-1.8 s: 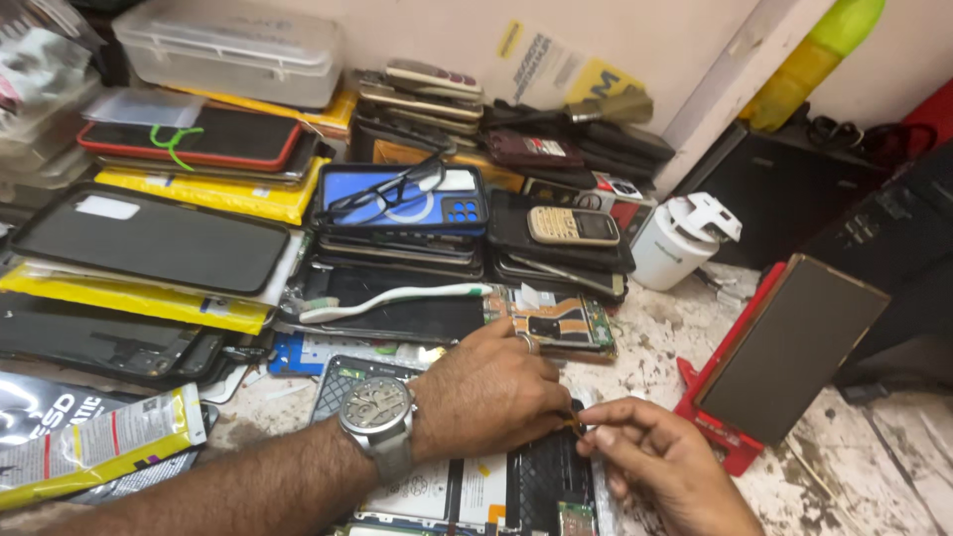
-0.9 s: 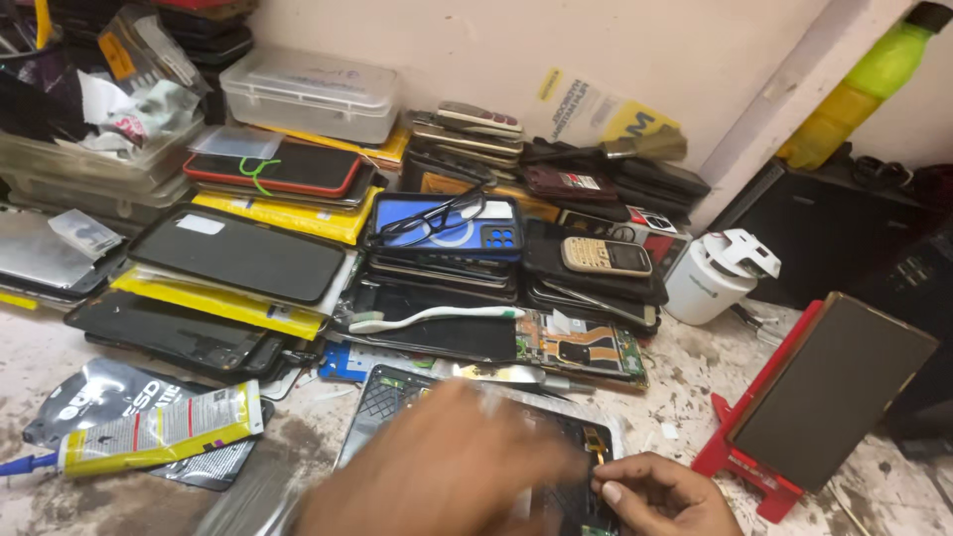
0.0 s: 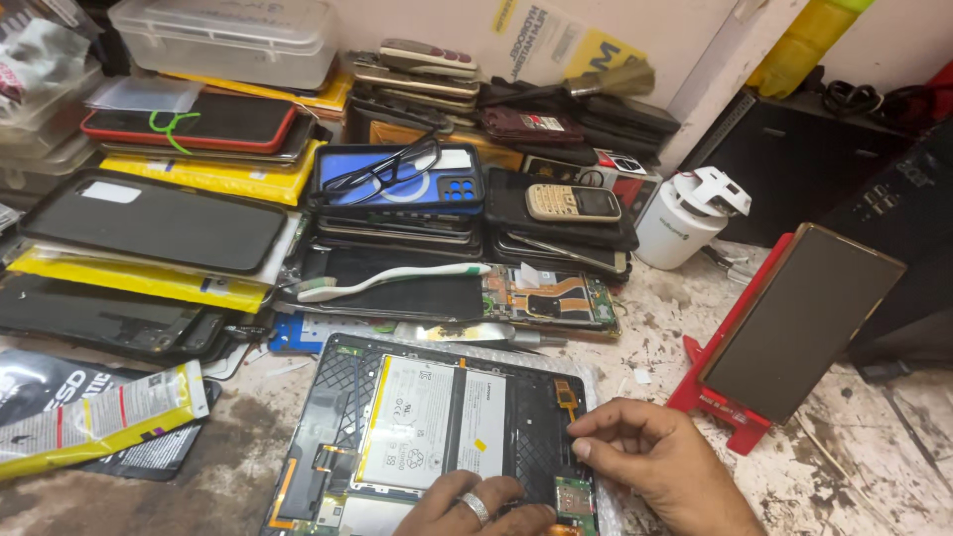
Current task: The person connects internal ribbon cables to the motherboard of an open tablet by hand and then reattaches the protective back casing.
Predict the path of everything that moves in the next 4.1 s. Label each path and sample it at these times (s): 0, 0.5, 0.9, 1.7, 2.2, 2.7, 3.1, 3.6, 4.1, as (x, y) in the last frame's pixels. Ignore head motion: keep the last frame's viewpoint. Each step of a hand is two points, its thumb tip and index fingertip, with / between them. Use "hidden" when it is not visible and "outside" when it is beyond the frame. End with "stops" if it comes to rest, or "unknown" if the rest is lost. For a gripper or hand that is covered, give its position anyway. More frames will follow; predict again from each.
left hand: outside/(540, 521) (550, 483)/(548, 434) (574, 466)/(571, 416) (555, 470)/(557, 416) (514, 515)/(516, 466) (516, 514)/(510, 464) (519, 514)/(511, 463) (513, 514)/(511, 465) (520, 528)/(515, 500)
right hand: (574, 445)/(577, 432) (583, 439)/(583, 430) (586, 438)/(582, 420) (592, 465)/(590, 450) (580, 470)/(576, 456) (578, 464)/(572, 451) (578, 462)/(576, 457) (576, 468)/(576, 460) (582, 469)/(582, 463)

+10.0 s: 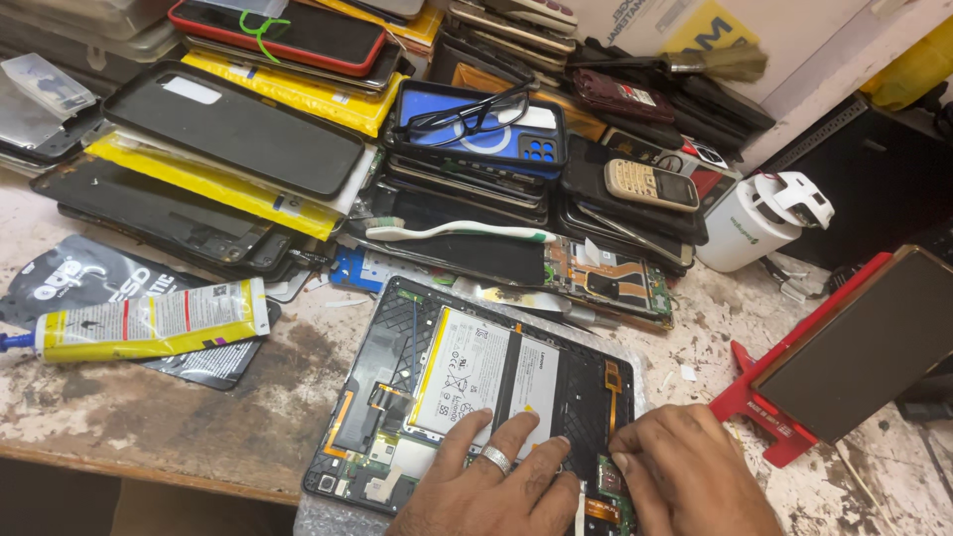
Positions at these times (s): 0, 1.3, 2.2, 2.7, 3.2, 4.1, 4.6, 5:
left hand: (561, 508)/(551, 486) (583, 515)/(580, 481) (589, 503)/(593, 465) (557, 519)/(564, 468) (557, 515)/(563, 469) (555, 517)/(559, 471) (556, 520)/(561, 473) (403, 443)/(374, 359)

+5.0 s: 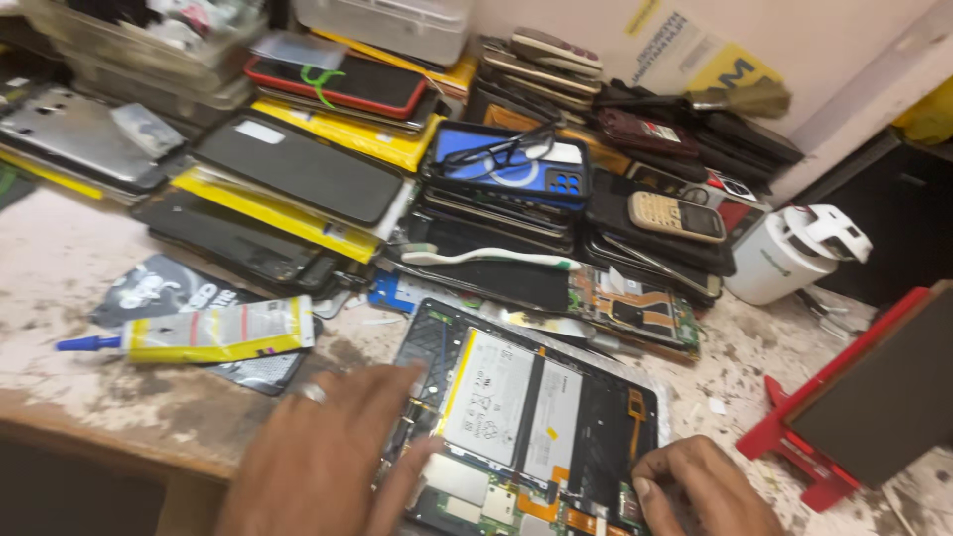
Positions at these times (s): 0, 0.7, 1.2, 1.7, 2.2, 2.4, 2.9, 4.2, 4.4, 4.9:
open tablet with exposed battery: (514, 427) (519, 433) (514, 432) (516, 423) (521, 413) (524, 406) (521, 398) stops
left hand: (430, 451)/(407, 372) (432, 399)/(407, 353) (445, 381)/(414, 362) (457, 374)/(436, 334) (443, 373)/(459, 334) (429, 373)/(445, 320) (406, 397)/(416, 333) (405, 397)/(414, 332) (404, 397)/(409, 328) (401, 400)/(403, 328)
right hand: (642, 482)/(646, 478) (643, 481)/(649, 478) (630, 476)/(637, 476) (633, 473)/(641, 474) (647, 475)/(651, 470) (659, 478)/(662, 472) (678, 462)/(684, 458) (679, 473)/(682, 466) stops

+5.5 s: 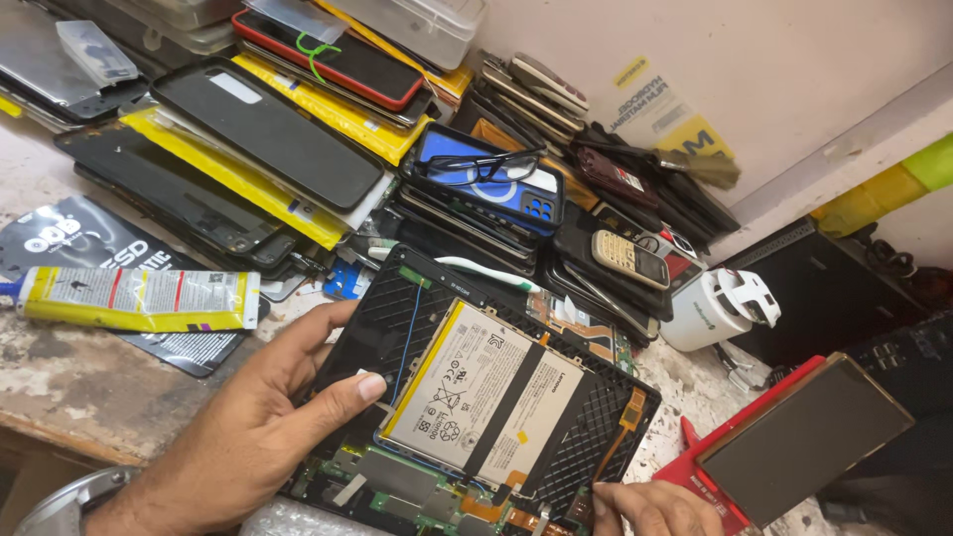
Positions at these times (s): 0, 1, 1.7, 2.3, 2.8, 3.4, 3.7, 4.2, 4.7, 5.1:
open tablet with exposed battery: (478, 402) (486, 402) (494, 405) (492, 403) (492, 404) (487, 402) (469, 406) (449, 422) (445, 430) (441, 432)
left hand: (368, 389)/(381, 319) (371, 387)/(386, 321) (375, 387)/(393, 320) (377, 385)/(391, 315) (377, 385)/(390, 315) (374, 383)/(381, 313) (379, 382)/(392, 331) (382, 390)/(378, 322) (372, 399)/(364, 292) (378, 402)/(379, 339)
right hand: (602, 494)/(609, 493) (608, 492)/(616, 489) (614, 500)/(620, 488) (611, 492)/(619, 490) (611, 501)/(618, 487) (610, 494)/(613, 488) (592, 494)/(601, 488) (573, 512)/(575, 499) stops

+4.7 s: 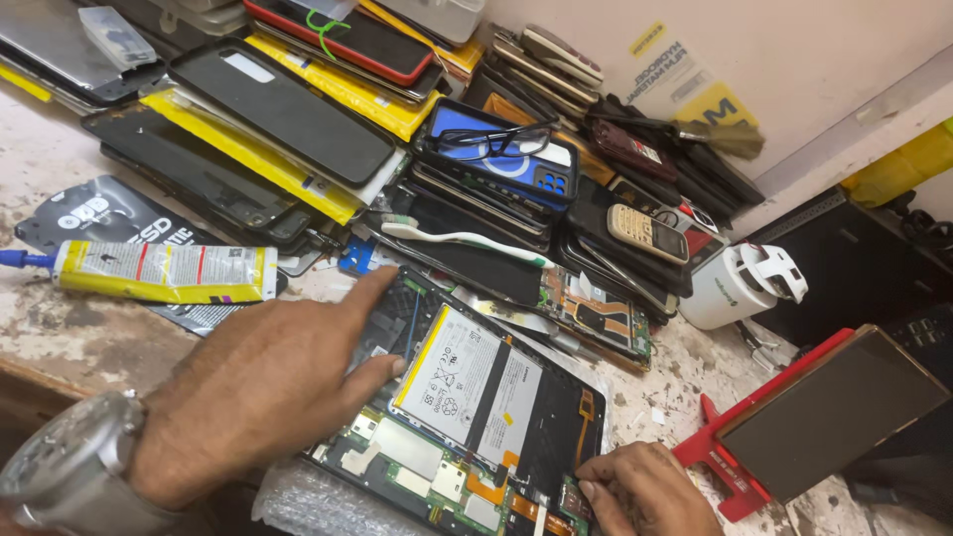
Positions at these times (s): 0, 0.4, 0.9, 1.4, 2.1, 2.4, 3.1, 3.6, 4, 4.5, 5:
left hand: (388, 370)/(379, 268) (394, 374)/(394, 313) (484, 480)/(495, 449) (493, 478)/(507, 438) (498, 479)/(513, 432) (496, 483)/(506, 444) (595, 464)/(586, 458) (602, 472)/(586, 463) (608, 476)/(592, 457) (597, 473)/(581, 464) (580, 421)/(594, 411)
right hand: (583, 484)/(586, 471) (588, 488)/(587, 472) (587, 488)/(585, 470) (585, 484)/(584, 469) (584, 479)/(589, 466) (587, 476)/(588, 462) (600, 462)/(606, 453) (596, 463)/(603, 451) (594, 459)/(593, 450) (596, 454)/(604, 441) (589, 466)/(588, 447)

